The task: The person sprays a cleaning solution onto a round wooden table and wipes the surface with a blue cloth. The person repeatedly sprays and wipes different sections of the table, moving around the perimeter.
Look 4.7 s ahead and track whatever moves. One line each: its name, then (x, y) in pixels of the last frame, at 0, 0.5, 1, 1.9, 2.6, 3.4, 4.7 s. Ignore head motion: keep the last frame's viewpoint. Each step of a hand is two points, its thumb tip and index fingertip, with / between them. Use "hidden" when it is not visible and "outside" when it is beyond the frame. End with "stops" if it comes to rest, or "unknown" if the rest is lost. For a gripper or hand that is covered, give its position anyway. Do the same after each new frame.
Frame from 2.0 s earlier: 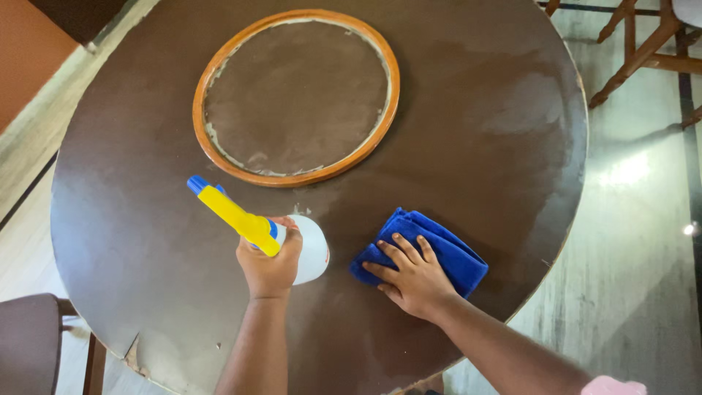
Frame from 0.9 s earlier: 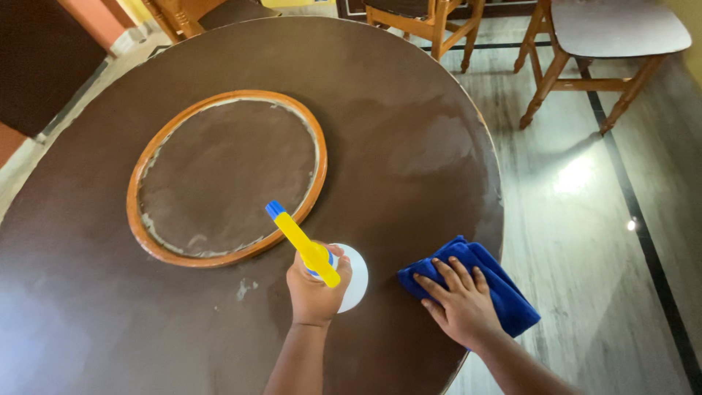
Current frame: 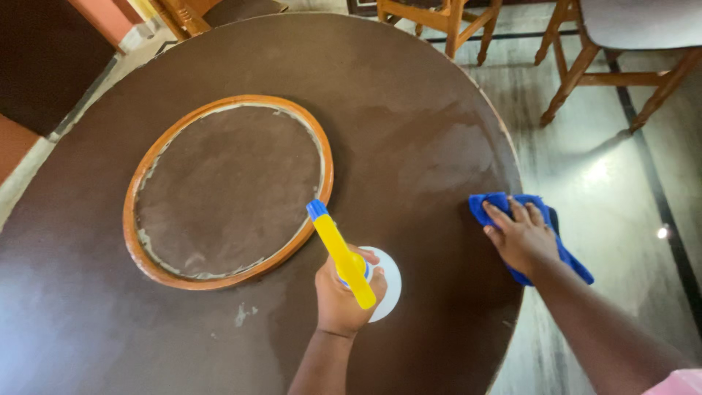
white spray bottle with yellow and blue nozzle: (358, 274) (361, 284) (368, 321) outside outside outside outside
folded blue cloth: (529, 237) (538, 294) (517, 361) outside (438, 380) outside outside
left hand: (379, 272)/(369, 260) (383, 281)/(368, 267) (388, 317)/(376, 304) (314, 387)/(293, 375) (290, 394)/(266, 382) (288, 387)/(258, 375) (278, 386)/(249, 374)
right hand: (486, 230)/(487, 203) (496, 295)/(487, 264) (472, 387)/(454, 354) outside outside outside outside

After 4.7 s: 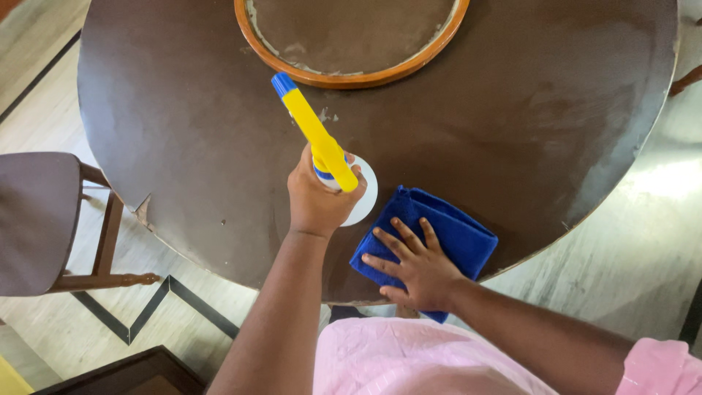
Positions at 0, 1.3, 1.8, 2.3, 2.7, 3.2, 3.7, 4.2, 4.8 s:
white spray bottle with yellow and blue nozzle: (336, 170) (297, 149) (285, 119) (284, 96) (278, 83) (286, 78) (322, 81) (356, 97) (363, 104)
folded blue cloth: (426, 249) (461, 217) (417, 211) (438, 144) (395, 181) (405, 172) (517, 127) (527, 145) (456, 192)
left hand: (359, 168)/(337, 148) (324, 145)/(299, 129) (308, 118)/(287, 103) (304, 93)/(285, 78) (300, 81)/(284, 63) (309, 82)/(298, 66) (344, 88)/(336, 72) (379, 100)/(367, 84) (385, 103)/(368, 87)
right hand: (383, 292)/(363, 258) (405, 243)/(400, 203) (373, 235)/(357, 208) (390, 146)/(391, 121) (346, 193)/(344, 161) (357, 183)/(357, 152) (463, 126)/(471, 95) (470, 145)/(479, 112) (406, 218)/(399, 183)

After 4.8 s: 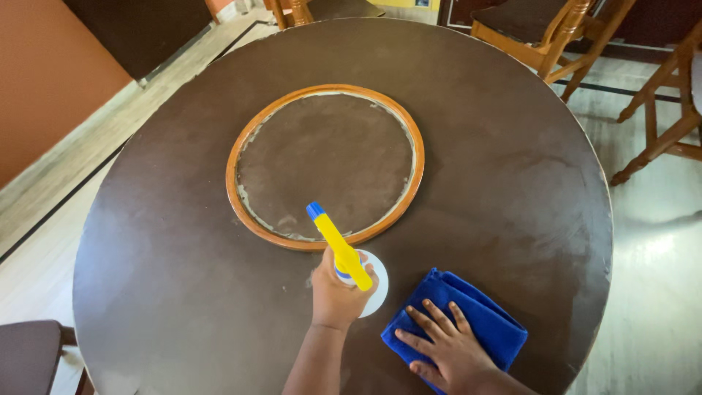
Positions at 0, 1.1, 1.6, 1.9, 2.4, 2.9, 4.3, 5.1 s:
white spray bottle with yellow and blue nozzle: (352, 269) (406, 242) (413, 227) (418, 243) (423, 245) (434, 221) (436, 217) (300, 367)
folded blue cloth: (454, 332) (510, 280) (553, 234) (483, 236) (465, 204) (539, 168) (548, 182) (474, 299)
left hand: (371, 266)/(354, 253) (426, 243)/(412, 229) (432, 228)/(423, 215) (432, 244)/(423, 230) (437, 244)/(428, 228) (448, 219)/(439, 207) (451, 215)/(444, 205) (323, 356)/(302, 346)
right hand: (411, 366)/(397, 330) (469, 288)/(472, 247) (510, 240)/(516, 206) (452, 257)/(439, 223) (448, 232)/(425, 204) (504, 180)/(503, 149) (511, 186)/(517, 159) (438, 317)/(435, 274)

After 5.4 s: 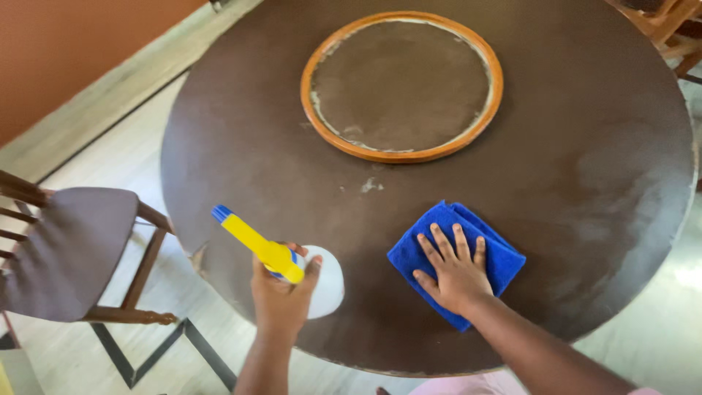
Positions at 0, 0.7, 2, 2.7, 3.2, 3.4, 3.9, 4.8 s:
white spray bottle with yellow and blue nozzle: (292, 267) (283, 249) (274, 208) (246, 242) (215, 247) (194, 236) (195, 215) (193, 216)
folded blue cloth: (455, 261) (478, 207) (482, 247) (458, 292) (451, 301) (449, 303) (448, 302) (442, 305)
left hand: (318, 260)/(290, 247) (300, 243)/(255, 228) (296, 215)/(276, 160) (252, 265)/(284, 244) (224, 271)/(270, 241) (201, 257)/(242, 232) (225, 239)/(244, 204) (220, 238)/(243, 213)
right hand: (417, 274)/(423, 235) (438, 200)/(458, 172) (446, 229)/(476, 211) (426, 266)/(461, 250) (419, 274)/(454, 259) (417, 275)/(453, 260) (416, 275)/(450, 260) (412, 279)/(446, 264)

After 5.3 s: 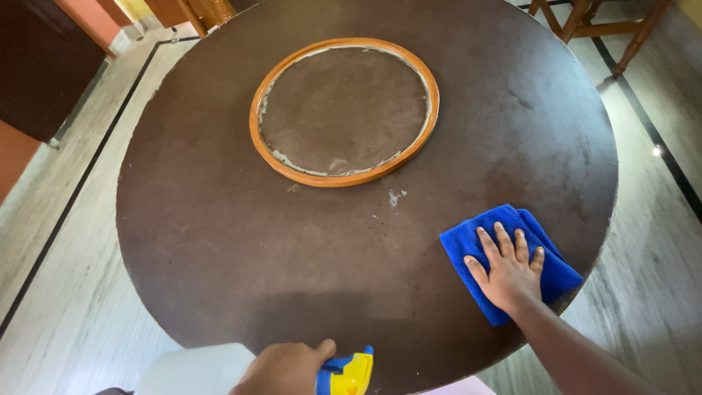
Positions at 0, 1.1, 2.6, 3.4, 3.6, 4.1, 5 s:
white spray bottle with yellow and blue nozzle: (263, 375) (262, 360) (308, 328) (280, 240) (285, 233) (295, 201) (284, 201)
folded blue cloth: (509, 262) (509, 263) (508, 260) (509, 258) (508, 249) (489, 225) (470, 146)
left hand: (321, 393)/(325, 358) (298, 376)/(311, 334) (315, 331)/(319, 294) (296, 229)/(247, 202) (301, 226)/(252, 198) (308, 192)/(271, 172) (296, 194)/(277, 172)
right hand: (468, 260)/(483, 229) (468, 260)/(483, 228) (467, 259)/(482, 226) (468, 255)/(482, 222) (467, 247)/(480, 215) (451, 223)/(463, 194) (435, 153)/(437, 131)

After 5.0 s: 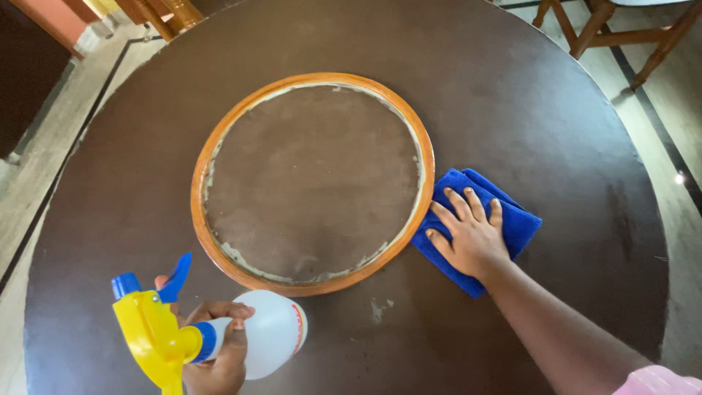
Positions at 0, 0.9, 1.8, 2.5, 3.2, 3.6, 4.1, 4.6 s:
white spray bottle with yellow and blue nozzle: (219, 337) (214, 334) outside (210, 348) (215, 345) (217, 337) outside outside
folded blue cloth: (475, 229) (425, 315) outside outside (510, 294) (483, 307) outside outside
left hand: (238, 321)/(213, 292) (237, 323)/(214, 307) outside/(128, 374) (229, 342)/(221, 333) (240, 335)/(213, 286) (241, 329)/(240, 321) outside/(228, 355) outside
right hand: (431, 235)/(434, 204) (381, 317)/(393, 277) outside/(276, 390) outside (463, 286)/(484, 250) (434, 297)/(458, 261) outside/(359, 370) outside

